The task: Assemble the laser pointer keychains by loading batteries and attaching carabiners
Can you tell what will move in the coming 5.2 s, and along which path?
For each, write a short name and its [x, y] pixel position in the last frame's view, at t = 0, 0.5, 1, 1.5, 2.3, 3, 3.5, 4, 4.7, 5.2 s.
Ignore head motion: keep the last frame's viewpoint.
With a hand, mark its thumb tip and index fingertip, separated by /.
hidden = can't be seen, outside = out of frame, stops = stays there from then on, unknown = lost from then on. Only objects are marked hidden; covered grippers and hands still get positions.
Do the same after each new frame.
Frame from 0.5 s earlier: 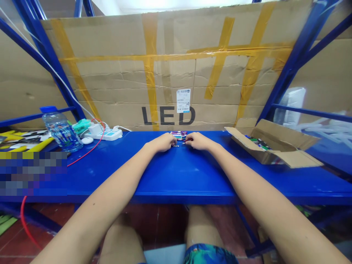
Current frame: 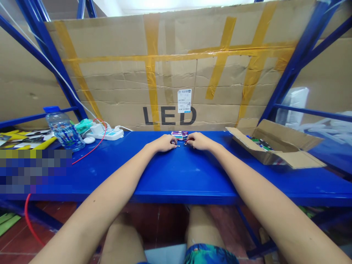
red laser pointer barrel: hidden hidden [169, 135] [166, 141] [168, 149] stops
purple metal carabiner: [186, 142] [186, 144] [186, 144] [186, 144] [186, 144] [186, 144] [186, 144] [184, 134] stops
left hand: [176, 147]/[177, 146] [176, 146]/[178, 146] [171, 137]/[170, 136] [169, 145]/[166, 142] [175, 147]/[171, 147] [173, 146]/[172, 147] [172, 142]/[170, 145] [183, 135]/[182, 134] [181, 132]/[181, 132] [182, 135]/[182, 136]
right hand: [187, 143]/[188, 145] [188, 143]/[188, 146] [188, 143]/[188, 146] [188, 144]/[188, 146] [187, 144]/[188, 147] [187, 145]/[188, 147] [187, 144]/[188, 147] [184, 135]/[186, 139] [182, 136]/[176, 132] [182, 135]/[179, 136]

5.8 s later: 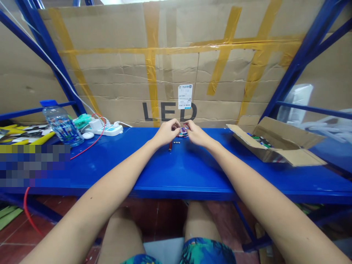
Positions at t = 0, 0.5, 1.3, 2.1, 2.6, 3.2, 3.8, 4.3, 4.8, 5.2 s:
purple metal carabiner: [184, 128] [188, 145] [189, 145] [189, 146] [187, 145] [186, 147] stops
reddish metal carabiner: hidden hidden hidden hidden hidden hidden hidden [185, 133] [187, 126] [185, 126]
left hand: [179, 130]/[180, 129] [170, 137]/[170, 137] [172, 139]/[172, 140] [171, 140]/[173, 141] [168, 135]/[170, 137] [168, 135]/[169, 137] [171, 131]/[173, 133] [180, 138]/[180, 138] [187, 128]/[187, 127] [183, 128]/[183, 127]
right hand: [186, 129]/[183, 126] [189, 143]/[188, 147] [188, 145]/[192, 149] [189, 145]/[191, 148] [185, 144]/[190, 147] [185, 147]/[188, 148] [184, 149]/[186, 149] [190, 136]/[190, 138] [187, 128]/[184, 127] [187, 128]/[189, 133]

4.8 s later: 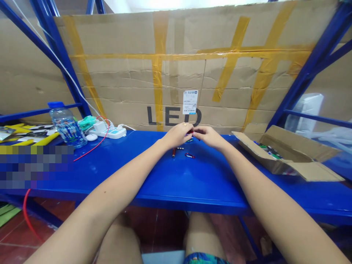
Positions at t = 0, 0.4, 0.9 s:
left hand: [192, 134]/[192, 133] [188, 134]/[188, 133] [187, 132]/[185, 135]
right hand: [192, 134]/[189, 133] [192, 134]/[194, 140] [192, 133]/[188, 137]

